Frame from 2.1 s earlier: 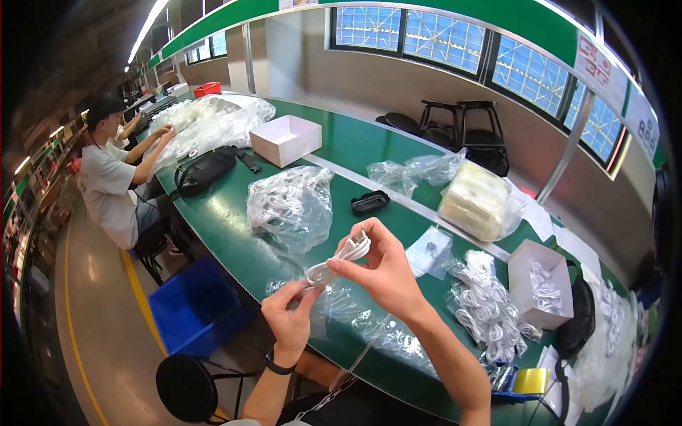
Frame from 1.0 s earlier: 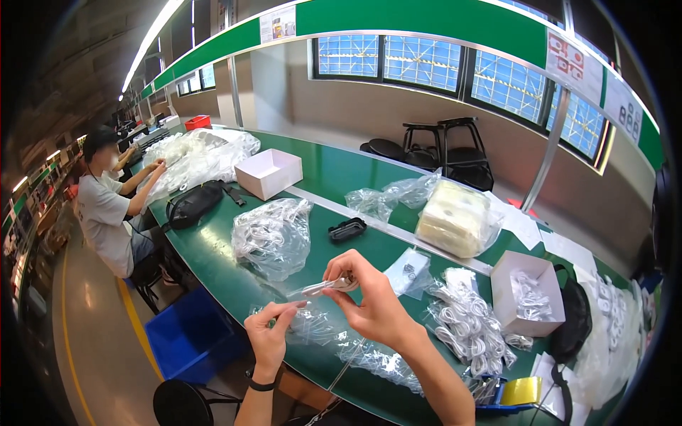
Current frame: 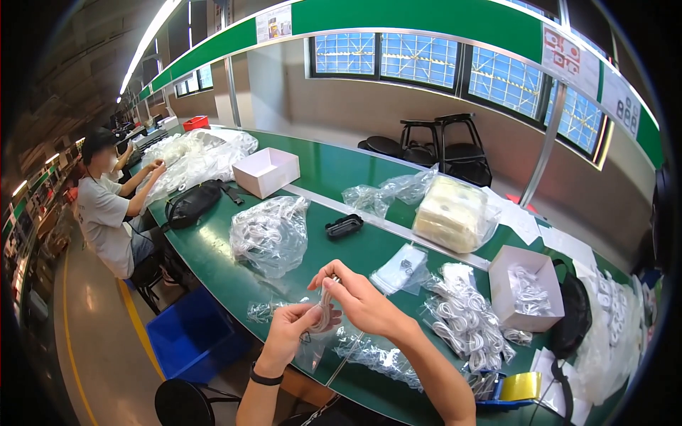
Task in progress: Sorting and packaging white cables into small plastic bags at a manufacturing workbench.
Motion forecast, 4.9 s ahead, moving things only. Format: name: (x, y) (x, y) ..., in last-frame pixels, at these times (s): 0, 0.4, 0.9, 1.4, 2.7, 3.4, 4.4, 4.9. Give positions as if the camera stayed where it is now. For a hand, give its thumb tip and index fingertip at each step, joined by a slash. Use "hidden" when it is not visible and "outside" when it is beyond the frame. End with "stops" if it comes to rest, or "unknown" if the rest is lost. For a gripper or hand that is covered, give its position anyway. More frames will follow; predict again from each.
coiled white cable: (325, 305) (318, 320) (320, 302) hidden hidden hidden hidden hidden
small clear plastic bag: (314, 339) (315, 338) (321, 307) (326, 310) hidden hidden hidden hidden
coiled white cable: hidden hidden hidden hidden hidden hidden (289, 309) (307, 281)
left hand: (319, 307)/(331, 308) (314, 305)/(324, 301) (325, 306)/(323, 287) (324, 282)/(330, 282) (350, 342)/(334, 307) (269, 240)/(271, 231) (292, 306)/(291, 298) (315, 276)/(322, 285)
right hand: (324, 283)/(319, 284) (318, 294)/(313, 280) (329, 280)/(333, 279) (335, 282)/(343, 269) (471, 279)/(477, 284) (377, 285)/(386, 270) (402, 281)/(406, 278) (406, 243)/(404, 240)

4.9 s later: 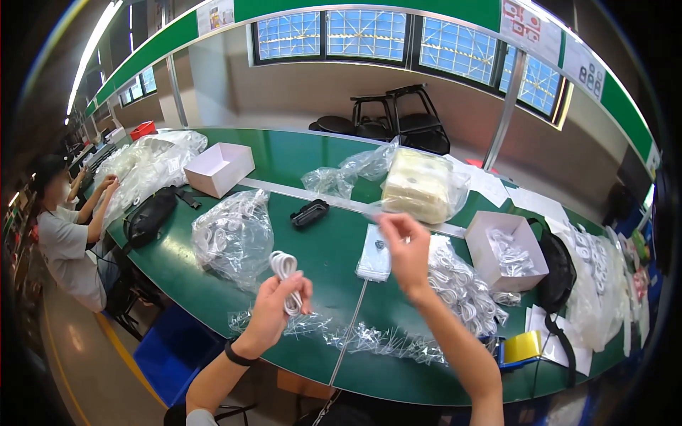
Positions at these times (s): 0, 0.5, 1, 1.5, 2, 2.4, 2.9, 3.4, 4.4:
coiled white cable: (287, 281) (308, 275) (347, 314) (391, 267) (379, 288) (370, 299) (360, 315) (368, 305) (358, 310)
small clear plastic bag: (375, 213) (323, 272) (347, 339) (336, 303) (328, 321) (324, 336) (337, 350) (346, 337) (352, 323)
left hand: (294, 274)/(303, 282) (329, 275)/(333, 273) (357, 325)/(354, 317) (339, 311)/(340, 309) (341, 314)/(343, 319) (338, 321)/(342, 318) (355, 333)/(362, 322) (354, 330)/(359, 299) (360, 330)/(353, 298)
right hand: (383, 223)/(381, 220) (334, 315)/(333, 300) (354, 319)/(358, 307) (404, 266)/(409, 255) (392, 289)/(395, 276) (387, 294)/(387, 283) (367, 311)/(366, 301) (379, 294)/(384, 277) (366, 299)/(371, 288)

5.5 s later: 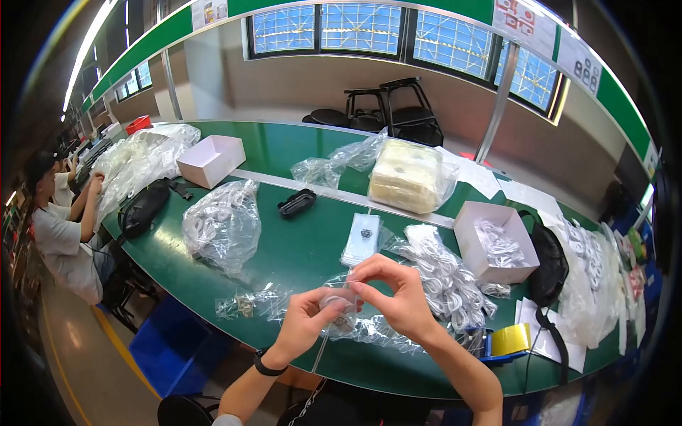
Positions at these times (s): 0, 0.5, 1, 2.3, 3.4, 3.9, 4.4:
coiled white cable: (338, 306) (332, 288) hidden hidden hidden hidden hidden
small clear plastic bag: (338, 306) (333, 286) hidden hidden hidden hidden hidden
coiled white cable: hidden hidden hidden (296, 254) (312, 245) (319, 267) (302, 282)
small clear plastic bag: hidden hidden hidden hidden (342, 255) (338, 289) (332, 272)
stack of small plastic bags: (361, 240) (361, 240) (361, 240) (337, 251) (347, 252) stops
left hand: (344, 304)/(353, 292) (329, 280)/(342, 277) (213, 256)/(211, 253) (307, 254)/(306, 244) (332, 245)/(330, 247) (340, 284)/(333, 280) (335, 277)/(334, 269)
right hand: (353, 287)/(351, 284) (339, 308)/(336, 288) (450, 264)/(451, 257) (351, 240)/(350, 249) (358, 249)/(364, 253) (348, 288)/(350, 286) (348, 273)/(337, 262)

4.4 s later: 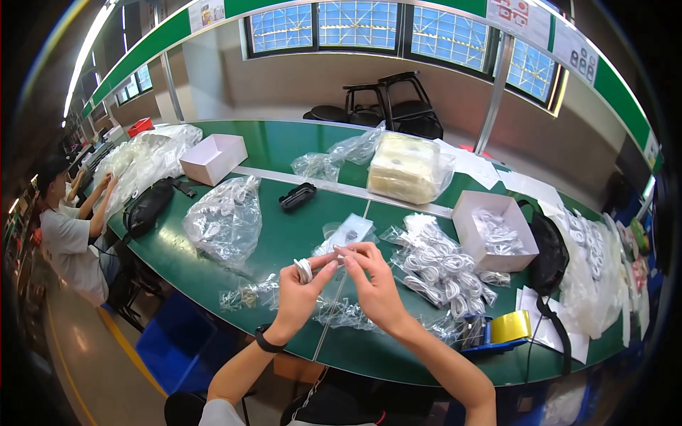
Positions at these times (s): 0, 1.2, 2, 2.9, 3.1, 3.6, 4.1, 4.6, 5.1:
coiled white cable: (304, 272) (367, 246) (349, 269) (345, 294) (342, 292) (359, 302) (355, 304) (353, 309) (354, 292)
small clear plastic bag: (332, 261) (331, 284) (334, 303) (339, 313) (338, 308) (357, 304) (354, 306) (353, 306) (357, 282)
left hand: (335, 266)/(335, 258) (329, 271)/(332, 269) (334, 277)/(345, 285) (342, 283)/(356, 279) (339, 280)/(353, 277) (364, 309)/(367, 286) (360, 303)/(370, 289) (356, 309)/(370, 301) (352, 293)/(366, 290)
right hand: (347, 261)/(337, 251) (386, 242)/(385, 225) (368, 258)/(363, 244) (362, 281)/(347, 259) (363, 277)/(359, 267) (364, 273)/(371, 274) (366, 280)/(361, 273) (368, 284)/(365, 278) (364, 280)/(358, 273)

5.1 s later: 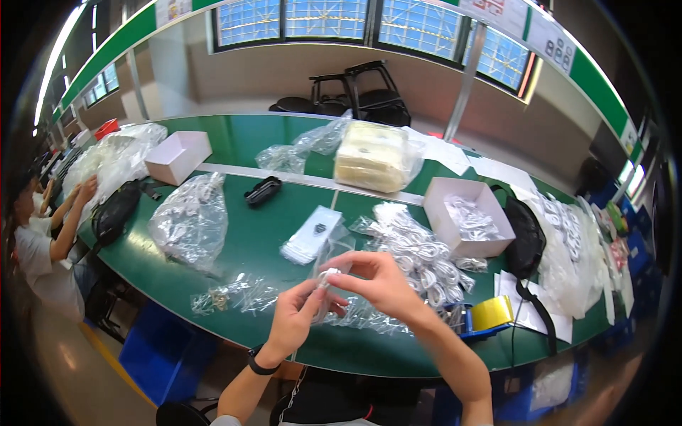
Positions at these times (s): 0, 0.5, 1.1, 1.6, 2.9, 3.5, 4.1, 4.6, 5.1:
coiled white cable: (325, 288) (421, 221) hidden hidden hidden hidden hidden hidden hidden
small clear plastic bag: (328, 277) (421, 221) hidden hidden hidden hidden hidden hidden hidden
coiled white cable: hidden hidden hidden hidden (250, 273) (261, 263) (268, 265) (285, 259) (278, 278)
small clear plastic bag: hidden hidden hidden hidden (289, 223) (286, 268) (302, 291) (319, 275) (312, 241)
left hand: (324, 289)/(338, 284) (269, 276)/(285, 273) (174, 263)/(173, 254) (184, 235)/(180, 232) (267, 270)/(260, 253) (276, 255)/(273, 255) (291, 262)/(286, 252) (310, 259)/(294, 245) (292, 265)/(310, 267)
right hand: (334, 275)/(328, 268) (422, 209)/(426, 211) (362, 220)/(364, 199) (320, 245)/(326, 238) (312, 207)/(309, 240) (292, 297)/(314, 298) (313, 267)/(310, 267) (326, 242)/(324, 243) (338, 236)/(339, 240)

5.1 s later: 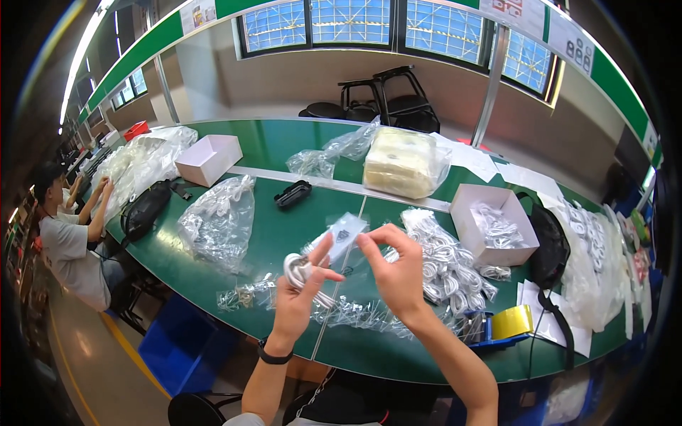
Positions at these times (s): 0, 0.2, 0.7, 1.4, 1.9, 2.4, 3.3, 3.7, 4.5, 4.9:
coiled white cable: (304, 277) (316, 266) (342, 279) (346, 292) (375, 255) (368, 260) (363, 274) (365, 287) (370, 293) (359, 309)
small clear plastic bag: (339, 243) (338, 266) (339, 314) (336, 333) (324, 299) (319, 304) (320, 322) (326, 327) (335, 334) (335, 341)
left hand: (318, 265)/(336, 268) (337, 268)/(351, 266) (350, 291)/(360, 285) (334, 280)/(361, 297) (329, 284)/(312, 246) (326, 282)/(323, 256) (327, 295)/(336, 307) (332, 295)/(347, 298) (340, 308)/(356, 318) (343, 309)/(365, 311)
right hand: (364, 239)/(365, 242) (348, 250)/(355, 246) (348, 282)/(344, 257) (357, 291)/(346, 268) (387, 248)/(389, 239) (383, 256)/(383, 243) (381, 262)/(379, 253) (376, 283)/(375, 269) (378, 287)/(376, 272) (367, 292)/(364, 283)

